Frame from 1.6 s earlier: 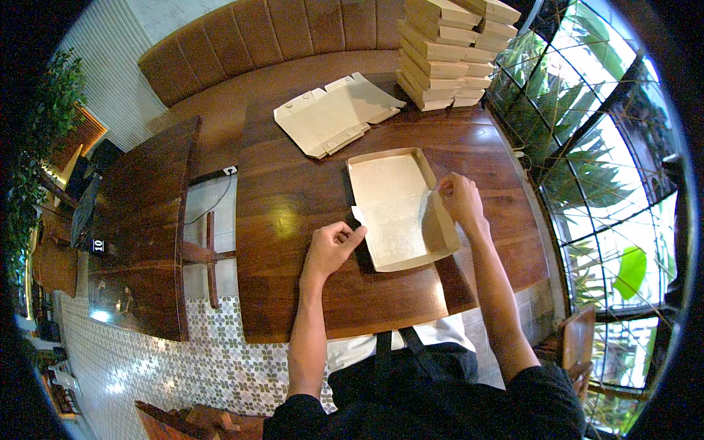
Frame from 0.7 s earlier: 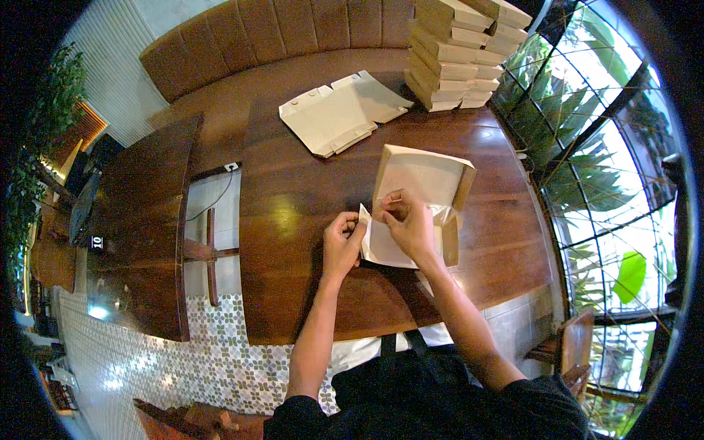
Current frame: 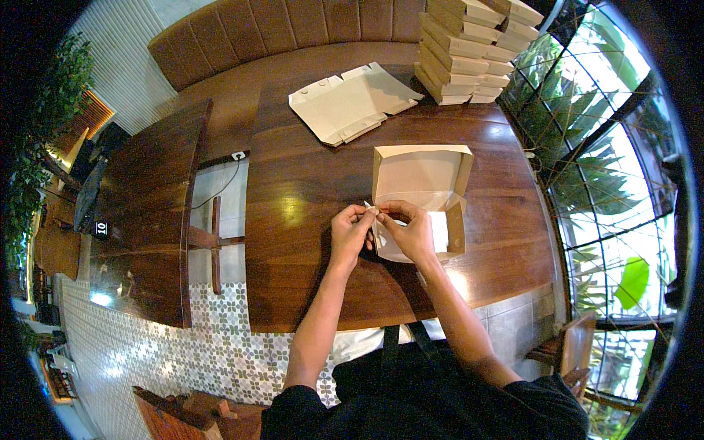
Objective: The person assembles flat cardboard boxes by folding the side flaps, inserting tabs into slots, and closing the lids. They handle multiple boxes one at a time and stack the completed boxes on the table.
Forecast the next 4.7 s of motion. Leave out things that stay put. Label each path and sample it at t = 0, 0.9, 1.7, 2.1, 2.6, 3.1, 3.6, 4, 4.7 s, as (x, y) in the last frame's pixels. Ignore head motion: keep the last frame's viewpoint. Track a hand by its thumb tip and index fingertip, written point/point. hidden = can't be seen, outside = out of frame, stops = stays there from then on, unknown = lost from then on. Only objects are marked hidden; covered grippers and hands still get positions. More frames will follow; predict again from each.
brown cardboard clamshell box: (420, 202) (421, 209) (351, 213) (349, 248) (353, 254) (351, 272) (348, 264) stops
left hand: (373, 208)/(373, 214) (371, 216)/(363, 217) (412, 214)/(403, 210) (398, 213)/(390, 216) (388, 227)/(391, 212) (394, 241)/(379, 233) (389, 247)/(384, 236) (391, 248)/(387, 238) (394, 250)/(391, 238)
right hand: (381, 214)/(382, 205) (379, 214)/(380, 214) (409, 233)/(410, 216) (417, 242)/(414, 231) (415, 239)/(411, 237) (409, 237)/(405, 241) (401, 239)/(396, 243) stops

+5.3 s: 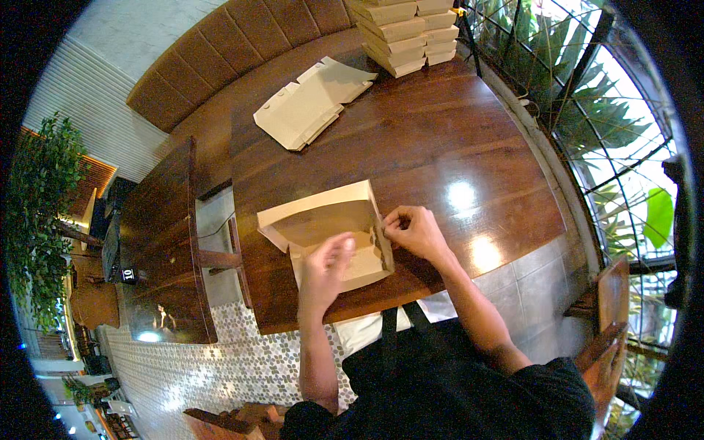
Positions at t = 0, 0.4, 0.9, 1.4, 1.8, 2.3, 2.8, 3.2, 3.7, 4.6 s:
brown cardboard clamshell box: (331, 234) (337, 218) (353, 221) (355, 221) (353, 207) (360, 233) (398, 256) (374, 266) (367, 269) (371, 275)
left hand: (349, 244)/(348, 235) (299, 222)/(288, 220) (304, 226)/(302, 211) (321, 231)/(303, 216) (329, 241)/(308, 231) (332, 286)/(288, 255) (381, 298)/(362, 254) (373, 315)/(337, 258) (389, 306)/(367, 265) (393, 312)/(371, 267)
right hand: (387, 227)/(391, 226) (389, 207)/(390, 193) (403, 195)/(388, 178) (390, 208)/(394, 188) (394, 207)/(399, 184) (413, 236)/(414, 202) (449, 250)/(434, 218) (392, 304)/(391, 254) (379, 302)/(372, 263) (383, 305)/(378, 269)

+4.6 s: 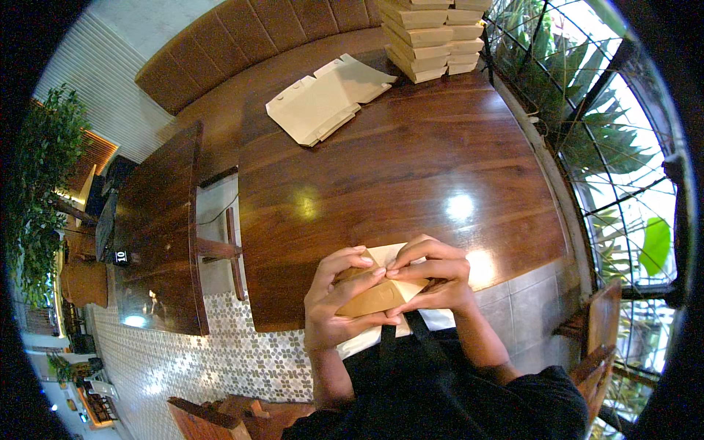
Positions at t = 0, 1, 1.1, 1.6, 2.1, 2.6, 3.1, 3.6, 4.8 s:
brown cardboard clamshell box: (383, 282) (376, 286) (376, 285) (377, 285) (383, 279) (395, 278) (392, 282) (390, 277) (419, 235)
left hand: (400, 320)/(385, 274) (386, 317)/(378, 277) (385, 315)/(375, 276) (385, 314)/(379, 280) (380, 319)/(364, 289) (391, 323)/(386, 282) (379, 313)/(359, 273) (357, 305)/(353, 263) (378, 279)/(355, 217)
right hand: (392, 313)/(392, 276) (392, 316)/(409, 279) (395, 313)/(411, 279) (400, 312)/(407, 263) (404, 311)/(409, 274) (402, 310)/(393, 282) (411, 291)/(404, 239) (419, 284)/(417, 251) (439, 221)/(432, 185)

